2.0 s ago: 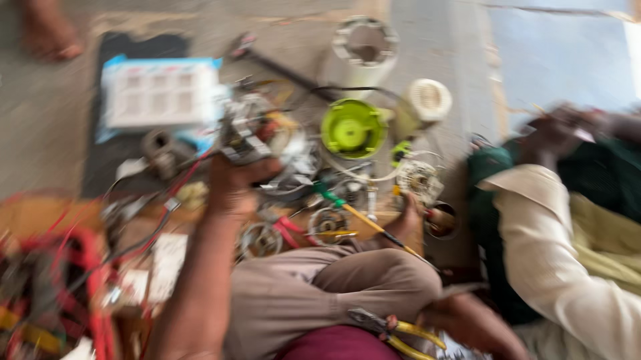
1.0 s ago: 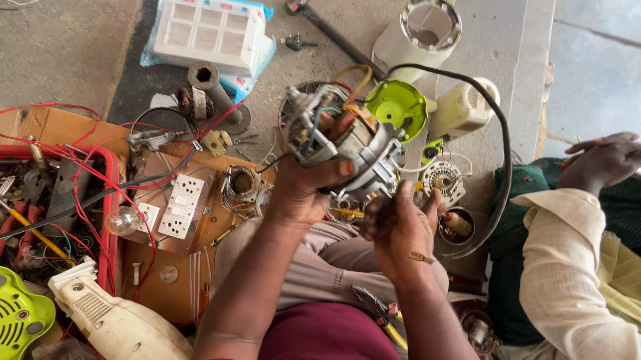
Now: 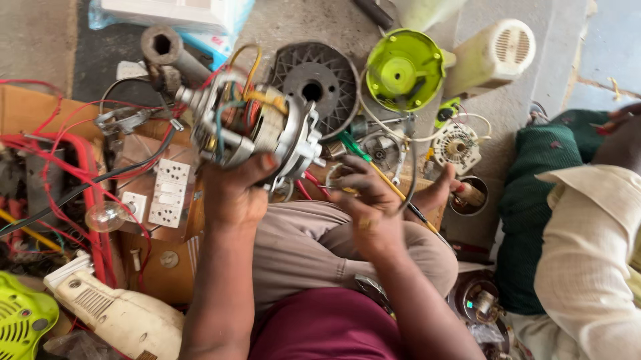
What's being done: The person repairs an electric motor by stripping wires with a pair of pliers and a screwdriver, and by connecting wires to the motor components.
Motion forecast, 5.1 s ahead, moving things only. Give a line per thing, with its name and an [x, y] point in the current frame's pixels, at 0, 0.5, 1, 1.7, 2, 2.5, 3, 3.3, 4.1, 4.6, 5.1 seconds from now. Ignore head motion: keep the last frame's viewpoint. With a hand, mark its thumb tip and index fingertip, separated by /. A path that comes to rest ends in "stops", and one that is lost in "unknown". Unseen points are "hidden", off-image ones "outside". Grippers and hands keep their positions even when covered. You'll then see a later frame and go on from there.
electric motor with coloured wires: [255, 130] [193, 31] [291, 60] [322, 88] [317, 87] [318, 78] [311, 84] [315, 84] [309, 80] stops
lime green round plastic cover: [404, 71] [404, 71] [404, 71] [453, 28] [351, 6] [312, 21] stops
small plastic packet with yellow card: hidden hidden hidden [405, 61] [405, 61] [405, 61] [376, 82] [387, 72] [355, 182] [356, 191] [353, 196]
left hand: [273, 160]/[254, 122] [240, 70]/outside [327, 100]/[285, 44] [339, 111]/[304, 62] [340, 110]/[305, 61] [335, 105]/[298, 55] [335, 108]/[295, 61] [331, 107]/[291, 60] [342, 190]/[327, 171] [351, 192]/[346, 181] [348, 192]/[343, 185]
right hand: [338, 198]/[342, 189] [409, 199]/[411, 187] [413, 176]/[420, 166] [456, 81]/[454, 75] [379, 40]/[378, 41] [411, 58]/[436, 45] [384, 92]/[393, 76] [387, 88]/[401, 76] [379, 194]/[379, 186] [362, 201]/[356, 191] [362, 198]/[358, 194]

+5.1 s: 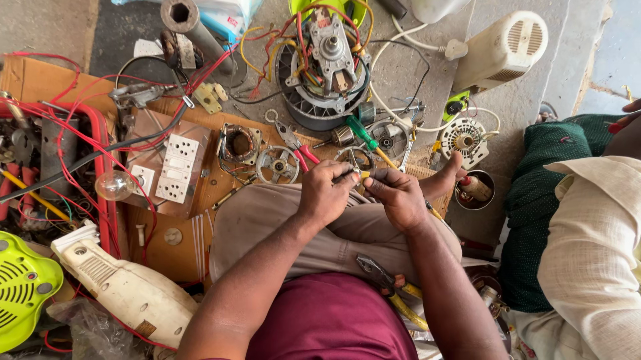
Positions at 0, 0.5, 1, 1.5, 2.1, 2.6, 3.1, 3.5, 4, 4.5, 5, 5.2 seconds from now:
small plastic packet with yellow card: [362, 176] [356, 164] [360, 159] [358, 165] [363, 159] [363, 154] [361, 154] [360, 157] [366, 161] [370, 159] [374, 164] [378, 163]
left hand: [356, 172]/[352, 165] [349, 156]/[350, 172] [359, 166]/[359, 158] [354, 172]/[350, 148] [360, 168]/[362, 155] [359, 170]/[360, 165] [362, 169]/[363, 165] [359, 166]/[359, 165] [356, 168]/[356, 165] [347, 164]/[348, 163] [368, 158]/[363, 153] [360, 164]/[364, 156]
right hand: [370, 180]/[366, 176] [366, 182]/[361, 170] [369, 177]/[362, 164] [369, 175]/[361, 170] [376, 175]/[369, 169] [368, 186]/[366, 172] [367, 184]/[367, 171] [364, 184]/[366, 169] [384, 166]/[379, 158] [376, 167]/[375, 160] [372, 176]/[375, 166] [377, 172]/[381, 162]

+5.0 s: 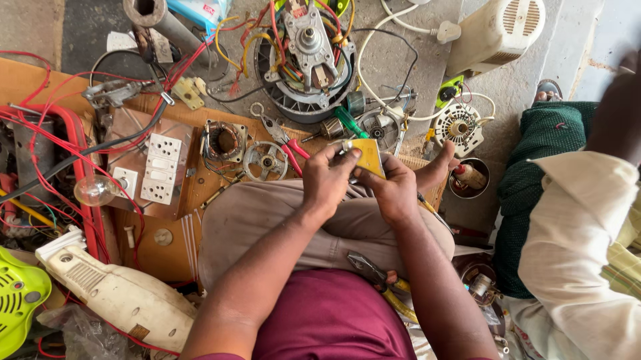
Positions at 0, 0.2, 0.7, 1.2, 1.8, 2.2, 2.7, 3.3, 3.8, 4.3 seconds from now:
small plastic packet with yellow card: [364, 158] [368, 156] [384, 148] [380, 144] [377, 153] [364, 169] [350, 194] [351, 191] [351, 187] [350, 179]
left hand: [357, 152]/[353, 146] [350, 158]/[354, 149] [355, 166]/[350, 152] [355, 150]/[357, 149] [351, 163]/[351, 158] [350, 163]/[346, 155] [352, 175]/[353, 168] [353, 176]/[352, 169] [344, 167]/[345, 159] [336, 157]/[338, 150]
right hand: [363, 170]/[365, 159] [368, 165]/[371, 155] [379, 157]/[383, 149] [377, 157]/[384, 148] [367, 166]/[369, 158] [360, 180]/[362, 159] [364, 174]/[363, 165] [364, 171]/[369, 164] [368, 168]/[374, 163] [371, 166]/[377, 161]

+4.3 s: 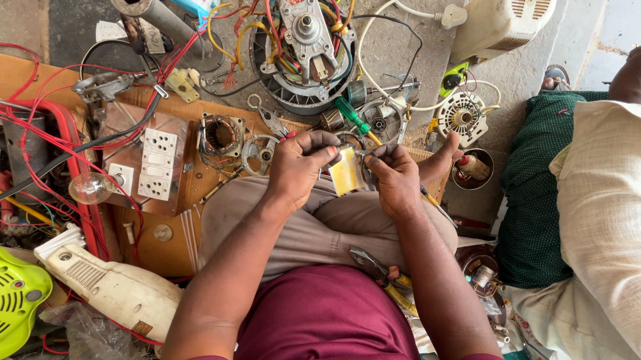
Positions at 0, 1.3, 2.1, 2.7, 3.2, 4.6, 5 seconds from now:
small plastic packet with yellow card: [349, 172] [350, 178] [347, 183] [347, 178] [342, 184] [350, 139] [341, 143]
left hand: [334, 149]/[336, 142] [348, 158]/[348, 163] [337, 159]/[332, 167] [340, 158]/[340, 170] [338, 157]/[335, 169] [342, 166]/[343, 166] [343, 164]/[349, 163]
right hand: [370, 158]/[376, 153] [361, 162]/[364, 157] [353, 169]/[355, 163] [358, 166]/[354, 157] [354, 169]/[351, 162] [373, 157]/[379, 149] [361, 165]/[359, 146]

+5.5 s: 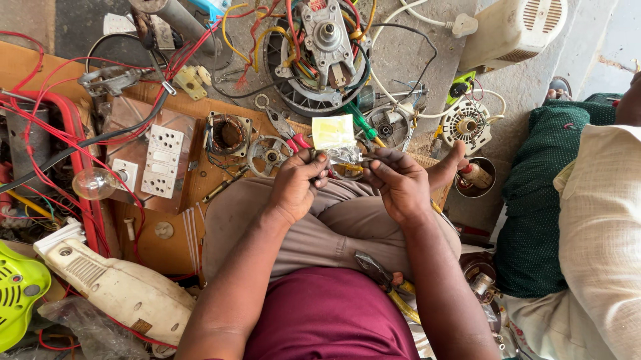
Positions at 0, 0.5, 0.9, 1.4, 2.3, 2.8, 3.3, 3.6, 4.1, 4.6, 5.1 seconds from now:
small plastic packet with yellow card: [335, 139] [342, 146] [341, 147] [341, 155] [312, 137] [336, 154] [451, 175] [472, 201] [460, 209] stops
small carbon brush with metal terminal: hidden hidden hidden hidden hidden hidden [381, 175] [388, 156] [384, 128] [381, 104] [379, 84]
left hand: [324, 161]/[324, 160] [349, 165]/[354, 167] [349, 162]/[355, 166] [350, 168]/[354, 170] [312, 153]/[314, 163] [338, 168]/[343, 171] [389, 166]/[389, 173] [393, 131]/[400, 139] [383, 77]/[383, 76] [384, 80]/[361, 66] [380, 87]/[375, 85]
right hand: [378, 163]/[376, 154] [375, 169]/[372, 160] [357, 180]/[360, 164] [366, 176]/[362, 166] [405, 153]/[401, 155] [380, 154]/[375, 148] [458, 173]/[461, 159] [487, 197]/[502, 194] [430, 118]/[430, 116] [417, 114]/[418, 112] [403, 109]/[400, 111]

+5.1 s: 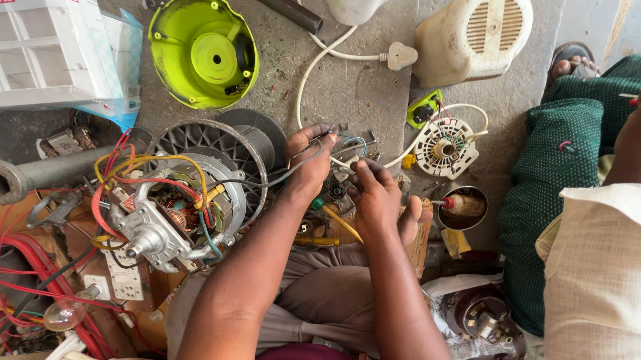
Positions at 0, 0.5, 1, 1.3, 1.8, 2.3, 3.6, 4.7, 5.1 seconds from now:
yellow-handled pliers: outside outside outside outside outside [389, 359] [331, 342] [324, 356] [322, 350]
small carbon brush with metal terminal: [334, 130] [335, 145] [338, 190] [344, 223] [298, 275] [287, 286] [277, 315] [285, 313] [287, 314]
left hand: [335, 134]/[330, 129] [332, 151]/[330, 146] [332, 196]/[332, 186] [335, 228]/[338, 219] [297, 283]/[302, 272] [286, 294]/[294, 287] [267, 319]/[271, 310] [273, 315]/[278, 310] [278, 317]/[282, 311]
right hand: [364, 163]/[364, 158] [352, 111]/[346, 125] [351, 179]/[343, 169] [350, 221]/[360, 232] outside/[440, 354] outside outside/[350, 325] outside/[338, 340] outside/[338, 337]

